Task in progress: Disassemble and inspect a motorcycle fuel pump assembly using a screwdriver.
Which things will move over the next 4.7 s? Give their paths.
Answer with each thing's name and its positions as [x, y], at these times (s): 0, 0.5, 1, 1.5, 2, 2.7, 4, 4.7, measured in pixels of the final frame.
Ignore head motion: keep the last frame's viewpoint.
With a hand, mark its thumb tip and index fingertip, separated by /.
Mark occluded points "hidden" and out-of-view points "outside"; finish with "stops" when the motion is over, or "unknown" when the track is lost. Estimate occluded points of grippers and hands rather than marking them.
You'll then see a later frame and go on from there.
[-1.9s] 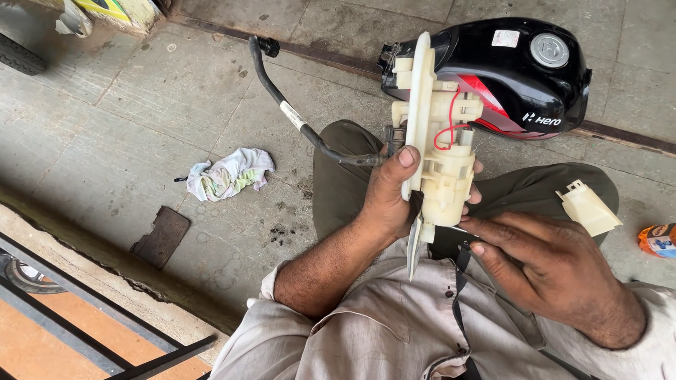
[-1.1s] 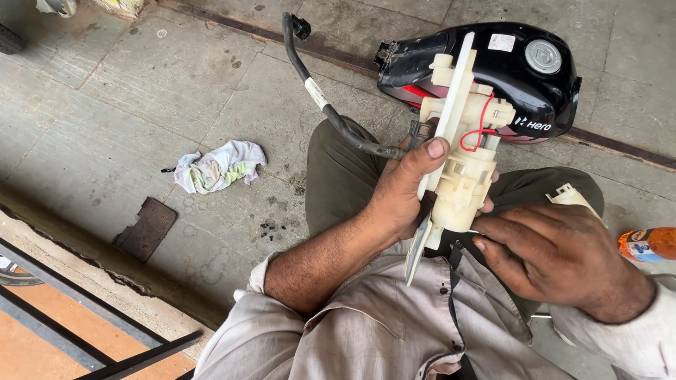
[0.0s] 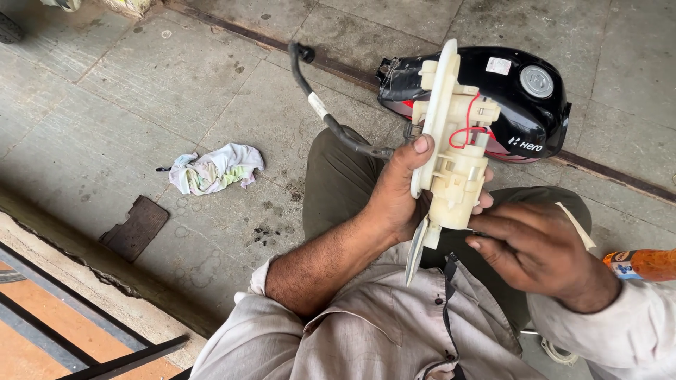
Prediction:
cream plastic fuel pump assembly with hose: [454, 141] [457, 140] [466, 147] [468, 150] [471, 150] [457, 155] [366, 145] [382, 156]
small dark green-handled screwdriver: [477, 232] [490, 239] [483, 245] [462, 243] [473, 245] [451, 241] [460, 235] [469, 228]
flat grey fuel strainer with white fitting: [417, 249] [415, 248] [412, 253] [409, 250] [414, 250] [408, 251] [422, 231] [464, 192]
left hand: [419, 137]/[477, 144] [420, 132]/[481, 143] [437, 148]/[486, 163] [446, 155]/[482, 167] [455, 161]/[473, 150] [444, 158]/[468, 169] [316, 174]/[382, 104] [358, 166]/[433, 128]
right hand: [470, 243]/[475, 224] [479, 256]/[473, 229] [474, 261]/[471, 235] [462, 257]/[469, 235] [473, 262]/[462, 241] [459, 260]/[462, 230] [457, 249]/[454, 232] [442, 210]/[461, 193]

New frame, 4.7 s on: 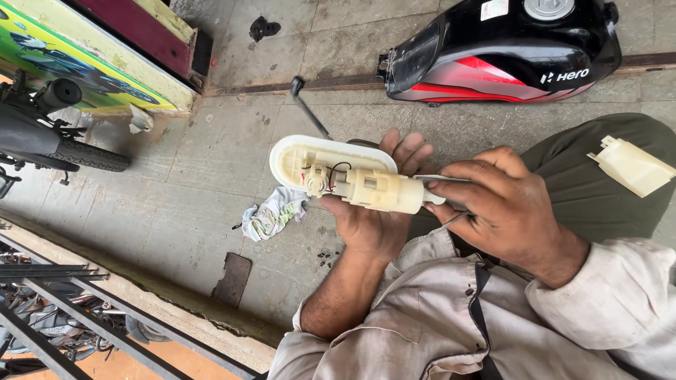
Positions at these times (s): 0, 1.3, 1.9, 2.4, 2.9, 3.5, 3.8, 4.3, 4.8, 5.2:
cream plastic fuel pump assembly with hose: [346, 182] [331, 188] [337, 200] [340, 219] [340, 226] [346, 225] [348, 221] [346, 208] [344, 207] [342, 191]
small dark green-handled screwdriver: [456, 217] [429, 213] [430, 211] [429, 217] [437, 225] [434, 218] [436, 222] [433, 207] [430, 207] [431, 228]
flat grey fuel strainer with white fitting: [437, 186] [422, 146] [431, 149] [437, 156] [441, 165] [447, 162] [457, 171] [443, 157] [437, 159] [441, 163]
left hand: [318, 203]/[396, 133] [332, 192]/[352, 150] [338, 208]/[355, 159] [354, 230]/[363, 169] [354, 241]/[367, 177] [360, 240]/[370, 177] [351, 235]/[364, 186] [359, 216]/[371, 169] [364, 216]/[355, 175] [349, 195]/[372, 161]
right hand: [427, 208]/[435, 187] [430, 233]/[416, 197] [444, 215]/[416, 210] [445, 218]/[428, 207] [458, 215]/[424, 204] [439, 233]/[432, 198] [445, 234]/[435, 204] [439, 219]/[425, 208] [430, 223]/[433, 204] [426, 245]/[436, 227]

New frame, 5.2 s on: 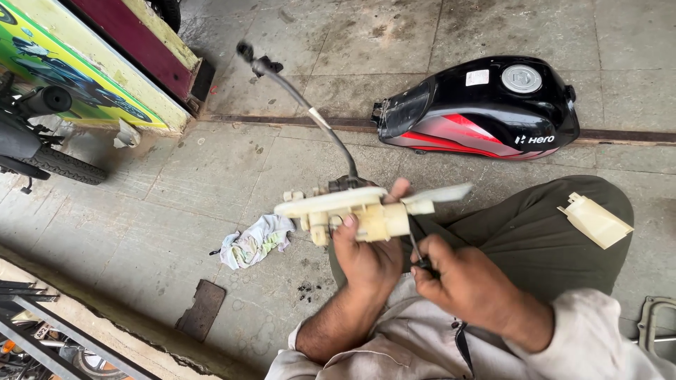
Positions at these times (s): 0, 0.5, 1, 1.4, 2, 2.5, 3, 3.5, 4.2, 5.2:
cream plastic fuel pump assembly with hose: [342, 214] [353, 214] [363, 210] [370, 210] [382, 209] [382, 210] [384, 211] [386, 210] [389, 212] [395, 209]
small dark green-handled screwdriver: [420, 258] [435, 225] [453, 250] hidden hidden hidden hidden hidden hidden hidden
flat grey fuel strainer with white fitting: [436, 196] [435, 227] [440, 243] [440, 249] [452, 254] [452, 257] [448, 259] [452, 260] [460, 261] [458, 262]
left hand: [350, 218]/[372, 189] [365, 219]/[385, 192] [370, 221]/[397, 197] [381, 226]/[396, 194] [388, 221]/[414, 203] [392, 223]/[412, 198] [393, 225]/[407, 196] [397, 225]/[411, 196] [397, 226]/[414, 198] [405, 223]/[421, 199]
right hand: [415, 273]/[425, 257] [424, 267]/[424, 208] [426, 259]/[431, 227] [433, 258]/[438, 227] [433, 272]/[434, 244] [433, 275]/[432, 243] [433, 263]/[439, 234] [436, 263]/[445, 233] [439, 278]/[441, 255] [439, 274]/[443, 252]

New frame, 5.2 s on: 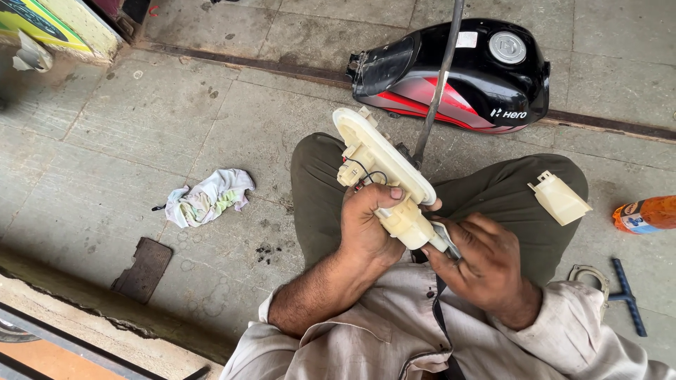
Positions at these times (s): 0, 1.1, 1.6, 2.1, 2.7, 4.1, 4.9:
cream plastic fuel pump assembly with hose: [382, 179] [390, 176] [423, 146] [421, 149] [427, 188] [447, 203] [452, 193]
small dark green-handled screwdriver: hidden hidden [452, 243] [477, 224] [488, 266] hidden [459, 282]
flat grey fuel strainer with white fitting: [445, 240] [450, 238] [460, 245] [457, 246] [414, 274] [410, 289] [414, 286]
left hand: [393, 196]/[410, 171] [402, 190]/[415, 165] [419, 178]/[411, 138] [401, 209]/[426, 201] [408, 189]/[447, 186] [443, 223]/[461, 217] [450, 214]/[466, 203]
right hand: [423, 252]/[430, 229] [429, 244]/[445, 219] [470, 230]/[449, 219] [477, 232]/[438, 221] [487, 276]/[476, 261] [487, 300]/[462, 267] [472, 283]/[470, 259]

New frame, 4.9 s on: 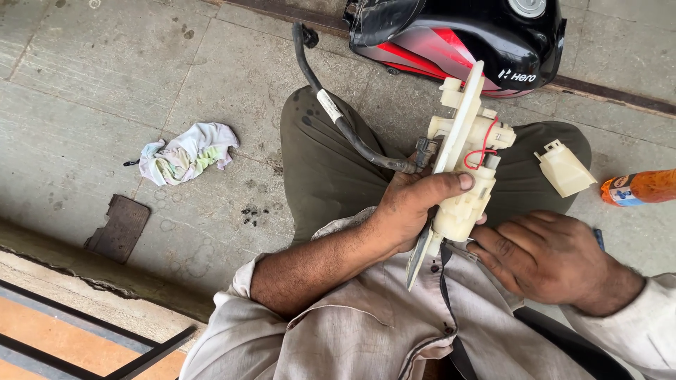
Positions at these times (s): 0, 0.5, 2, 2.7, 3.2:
cream plastic fuel pump assembly with hose: [467, 158] [474, 163] [374, 109] stops
small dark green-handled screwdriver: [465, 253] [471, 247] [447, 224] [461, 215] hidden
flat grey fuel strainer with white fitting: [419, 258] [415, 261] [418, 226] [444, 226] [447, 228]
left hand: [465, 182]/[479, 170] [466, 184]/[485, 178] [367, 146]/[411, 105] [355, 126]/[414, 107] [351, 127]/[408, 98]
right hand: [477, 253]/[479, 230] [479, 261]/[472, 229] [416, 237]/[421, 223] [438, 247]/[446, 206] [444, 249]/[450, 212]

